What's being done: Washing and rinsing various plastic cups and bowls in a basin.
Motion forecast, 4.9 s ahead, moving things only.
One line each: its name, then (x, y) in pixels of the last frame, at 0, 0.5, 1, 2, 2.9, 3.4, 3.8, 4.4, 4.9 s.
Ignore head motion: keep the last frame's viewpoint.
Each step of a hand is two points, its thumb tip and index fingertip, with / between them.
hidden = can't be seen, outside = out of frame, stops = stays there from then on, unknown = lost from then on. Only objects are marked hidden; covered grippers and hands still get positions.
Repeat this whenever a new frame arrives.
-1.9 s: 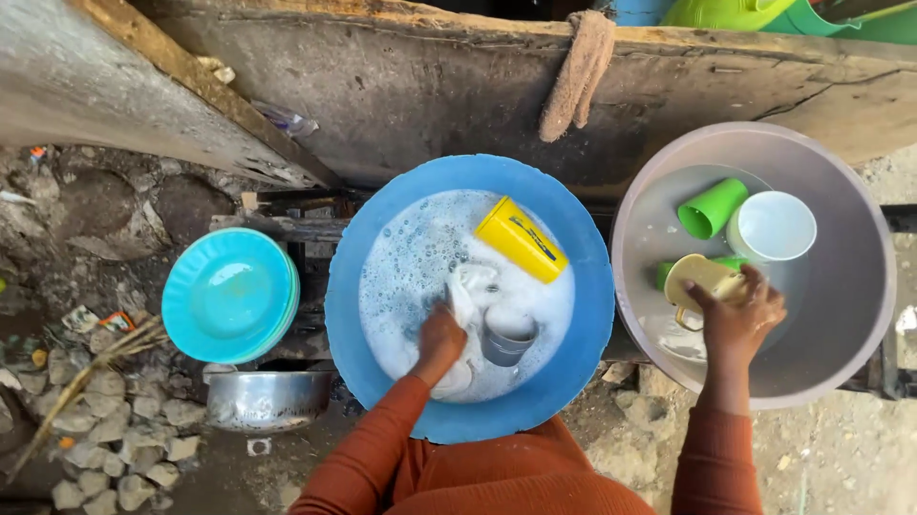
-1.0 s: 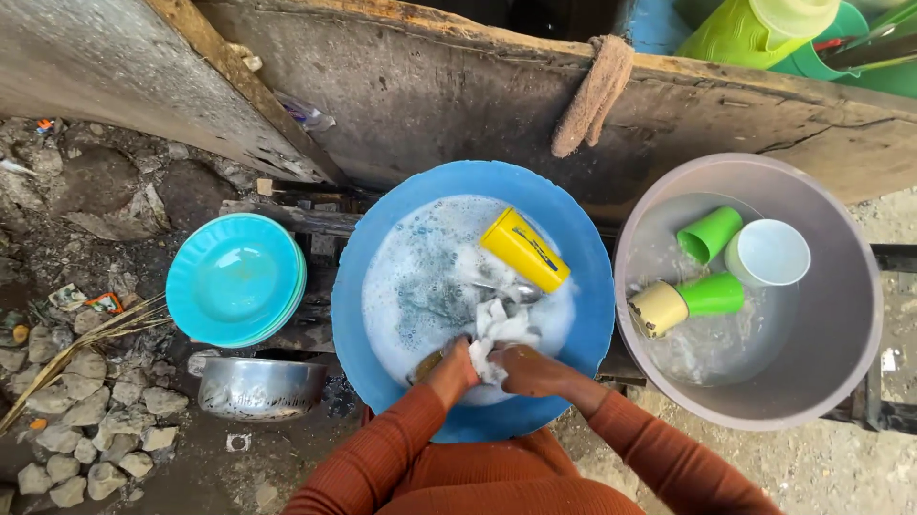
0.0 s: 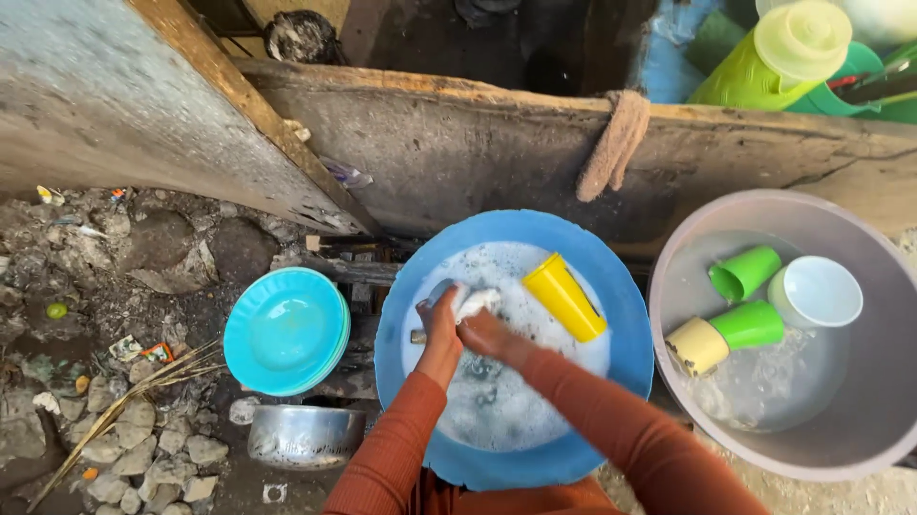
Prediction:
gray metal cup: (440, 296) (445, 287) (464, 302) (451, 294) (472, 257) (492, 290) (475, 311) (469, 312) (494, 294)
white dishcloth: (476, 302) (475, 307) (473, 311) (490, 321) (473, 306) (490, 309) (463, 312) (548, 344) (548, 344)
left hand: (452, 286)/(433, 295) (457, 285)/(439, 291) (445, 300)/(452, 303) (434, 340)/(431, 324) (448, 289)/(459, 318) (440, 314)/(450, 311) (434, 316)/(444, 314) (438, 328)/(443, 327) (477, 327)/(482, 326)
right hand: (458, 302)/(450, 296) (459, 334)/(446, 324) (464, 322)/(459, 310) (500, 318)/(493, 285) (466, 286)/(481, 271) (477, 293)/(475, 269) (454, 324)/(456, 296) (494, 281)/(487, 275) (487, 357)/(476, 299)

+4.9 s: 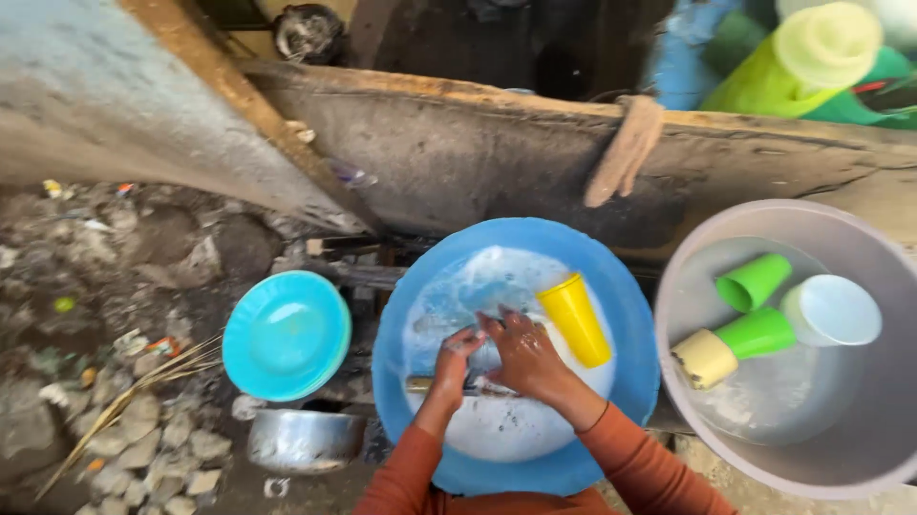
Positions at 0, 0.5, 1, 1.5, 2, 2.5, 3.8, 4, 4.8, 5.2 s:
gray metal cup: (480, 351) (582, 333) (696, 314) stops
yellow plastic tumbler: (575, 320) (575, 320) (595, 353) (536, 384) (512, 351) (504, 352) (518, 326) (515, 328) (502, 329) (496, 319)
white dishcloth: (547, 353) (547, 353) (518, 370) (489, 330) hidden hidden hidden hidden hidden hidden
left hand: (475, 334)/(480, 331) (539, 372)/(528, 333) (518, 372)/(512, 357) (483, 335)/(473, 314) (509, 364)/(508, 363) (499, 365)/(492, 343) (485, 369)/(465, 354) (493, 372)/(471, 354) (499, 310)/(498, 304) (495, 305)/(491, 299)
right hand: (484, 369)/(472, 310) (711, 350)/(795, 323) (527, 322)/(564, 273) (505, 388)/(527, 314) (495, 395)/(507, 329) (509, 388)/(504, 356) (548, 303)/(527, 301) (543, 301)/(520, 298) (478, 328)/(471, 309) (475, 339)/(471, 316)

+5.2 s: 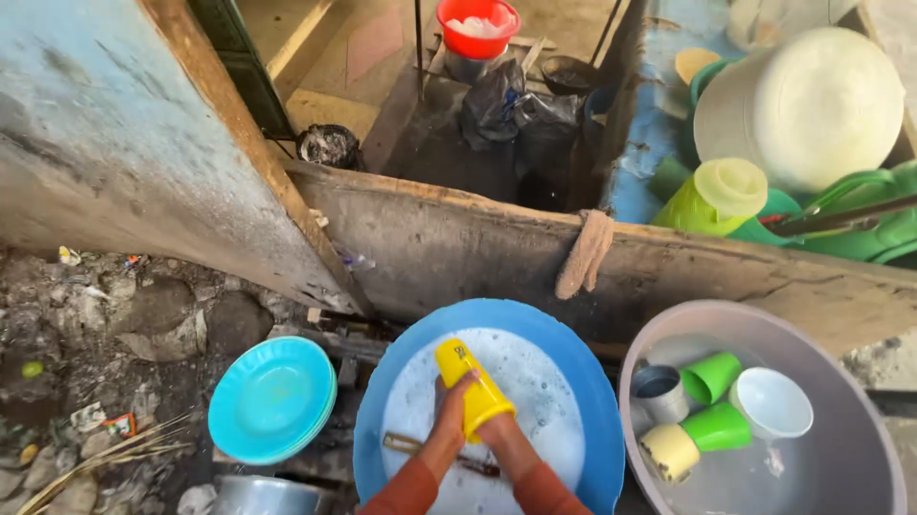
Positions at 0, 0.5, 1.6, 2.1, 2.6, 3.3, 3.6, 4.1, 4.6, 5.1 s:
yellow plastic tumbler: (474, 388) (461, 411) (456, 421) (473, 409) (455, 386) (461, 377) (468, 370) (492, 397) (492, 411) (482, 407)
white dishcloth: hidden hidden hidden hidden (463, 438) (474, 421) (491, 399) (522, 368) (527, 361) (517, 353)
left hand: (474, 374)/(471, 372) (443, 373)/(453, 378) (457, 386)/(419, 385) (471, 385)/(426, 377) (458, 367)/(448, 371) (452, 357)/(458, 358) (463, 357)/(471, 358) (500, 407)/(493, 366) (501, 439)/(482, 387) (495, 412)/(494, 383)
right hand: (454, 420)/(452, 396) (462, 415)/(451, 398) (437, 437)/(430, 415) (458, 410)/(446, 396) (459, 413)/(458, 395) (467, 438)/(478, 396) (470, 403)/(477, 384) (546, 350)/(532, 343) (529, 368)/(521, 361) (518, 360)/(513, 353)

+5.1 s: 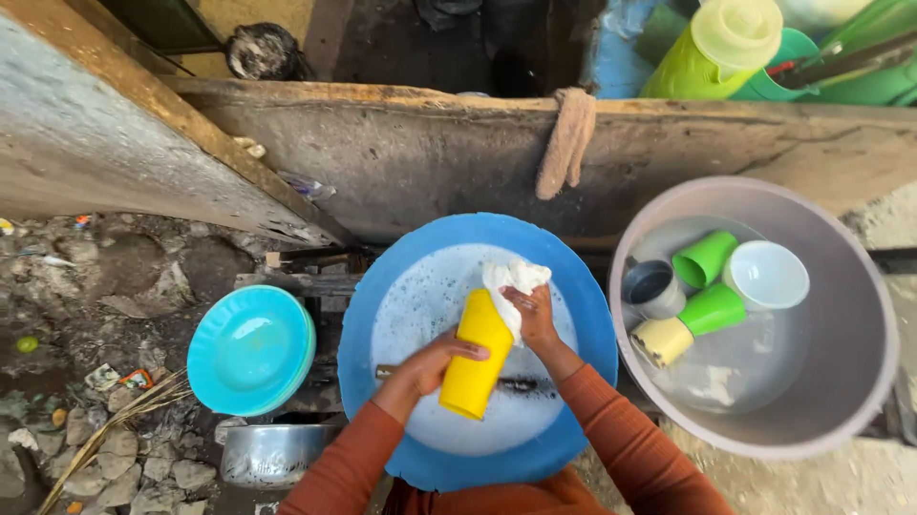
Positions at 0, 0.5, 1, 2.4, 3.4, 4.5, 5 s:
yellow plastic tumbler: (477, 355) (474, 342) (439, 335) (447, 336) (467, 308) (462, 303) (453, 331)
white dishcloth: (513, 286) (502, 280) (514, 285) (506, 293) (445, 310) (442, 336) (507, 315)
left hand: (491, 361)/(488, 326) (466, 364)/(465, 307) (456, 320)/(413, 297) (437, 325)/(451, 316) (433, 321)/(447, 311) (433, 334)/(428, 314) (443, 319)/(453, 323)
right hand: (515, 294)/(508, 287) (494, 286)/(514, 291) (499, 318)/(516, 282) (500, 296)/(533, 278) (428, 346)/(443, 320) (445, 353)/(447, 311) (465, 283)/(471, 278)

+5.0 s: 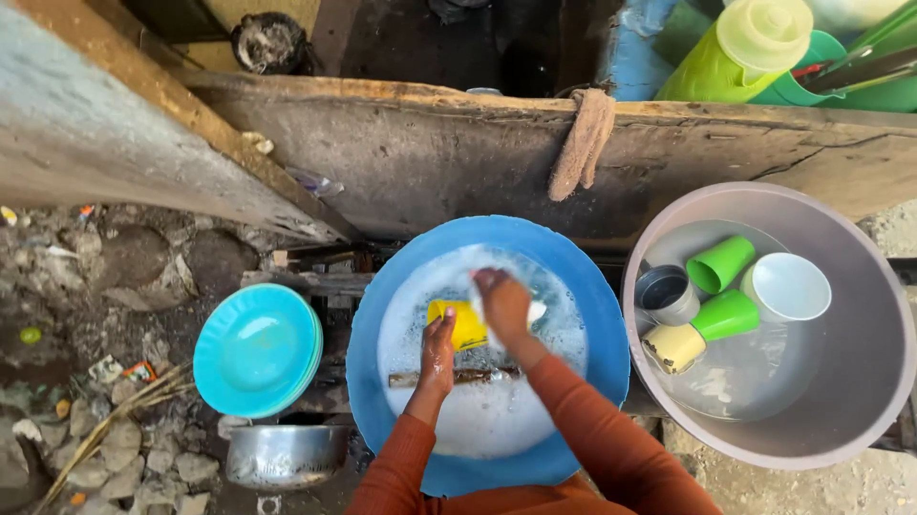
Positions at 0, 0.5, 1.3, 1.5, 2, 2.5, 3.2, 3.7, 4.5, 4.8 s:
yellow plastic tumbler: (458, 323) (488, 341) (482, 356) (461, 320) (431, 300) (452, 327) (458, 319) (439, 318) (448, 344) (461, 312)
white dishcloth: (516, 309) (486, 320) (491, 324) (468, 371) (475, 318) (484, 280) (529, 296) (517, 320) (500, 331) (518, 325)
left hand: (449, 312)/(458, 315) (430, 300)/(459, 313) (446, 302)/(443, 323) (406, 281)/(415, 302) (402, 312)/(419, 300) (439, 327)/(443, 315) (411, 316)/(435, 311) (394, 312)/(413, 309) (414, 327)/(421, 335) (468, 340)/(460, 327)
right hand: (473, 276)/(479, 271) (449, 287)/(453, 298) (494, 293)/(505, 286) (503, 312)/(521, 301) (468, 332)/(475, 308) (475, 263)/(488, 257) (517, 279)/(531, 276) (504, 324)/(509, 300) (492, 292)/(489, 294) (519, 285)/(518, 286)

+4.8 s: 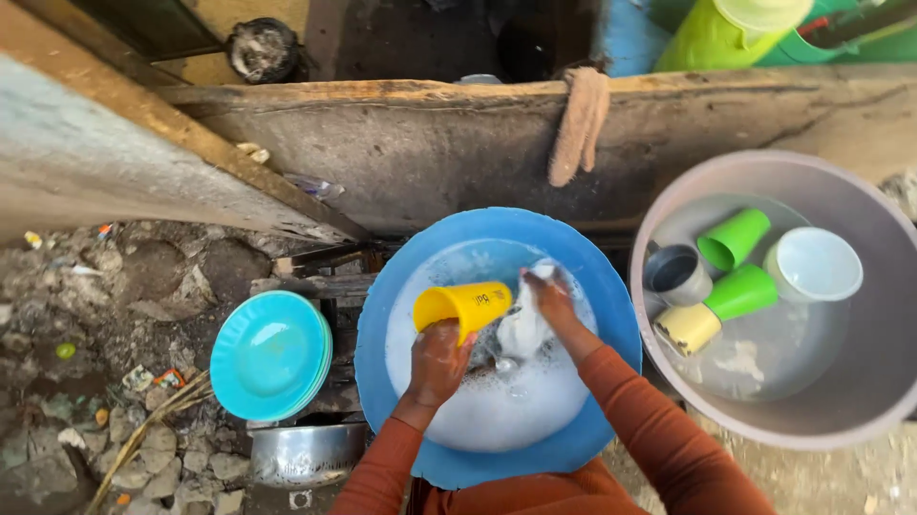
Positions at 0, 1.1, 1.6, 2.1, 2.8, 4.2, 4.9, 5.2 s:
yellow plastic tumbler: (463, 308) (497, 380) (481, 377) (465, 310) (457, 286) (455, 319) (469, 302) (483, 342)
white dishcloth: (527, 315) (497, 312) (498, 329) (528, 259) (457, 334) (543, 294) (450, 317) (566, 308)
left hand: (472, 335)/(463, 323) (460, 327)/(458, 344) (449, 291)/(446, 331) (414, 299)/(419, 314) (432, 309)/(454, 306) (447, 326)/(439, 326) (467, 349)/(476, 338) (460, 369)/(470, 364)
right hand: (525, 274)/(525, 275) (463, 298)/(454, 280) (470, 305)/(460, 298) (516, 259)/(546, 239) (452, 350)/(456, 310) (525, 307)/(548, 281) (455, 319)/(453, 311) (519, 297)/(517, 284)

